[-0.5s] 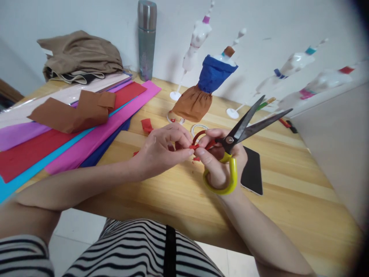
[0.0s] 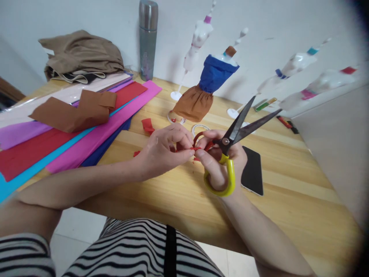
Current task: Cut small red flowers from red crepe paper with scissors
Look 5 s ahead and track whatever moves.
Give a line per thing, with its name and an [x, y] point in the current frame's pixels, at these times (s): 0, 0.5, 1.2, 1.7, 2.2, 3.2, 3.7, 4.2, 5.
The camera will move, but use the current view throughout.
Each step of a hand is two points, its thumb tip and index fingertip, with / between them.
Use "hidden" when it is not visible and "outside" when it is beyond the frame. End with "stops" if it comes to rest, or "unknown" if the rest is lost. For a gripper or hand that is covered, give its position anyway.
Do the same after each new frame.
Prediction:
scissors with yellow and red handles: [225, 144] [229, 139] [211, 139] [197, 153] [196, 153] stops
small red crepe paper piece: [195, 149] [197, 148] [192, 143] [187, 136] [186, 138] stops
left hand: [192, 151]/[187, 158] [197, 141]/[194, 143] [191, 147]/[183, 150] [187, 138]/[182, 147] unknown
right hand: [193, 148]/[205, 136] [199, 143]/[208, 132] [199, 147]/[192, 139] [186, 159]/[179, 153] [190, 160]/[178, 152] [186, 161]/[177, 153] [191, 160]/[177, 152] [187, 161]/[176, 154] [185, 159]/[178, 154]

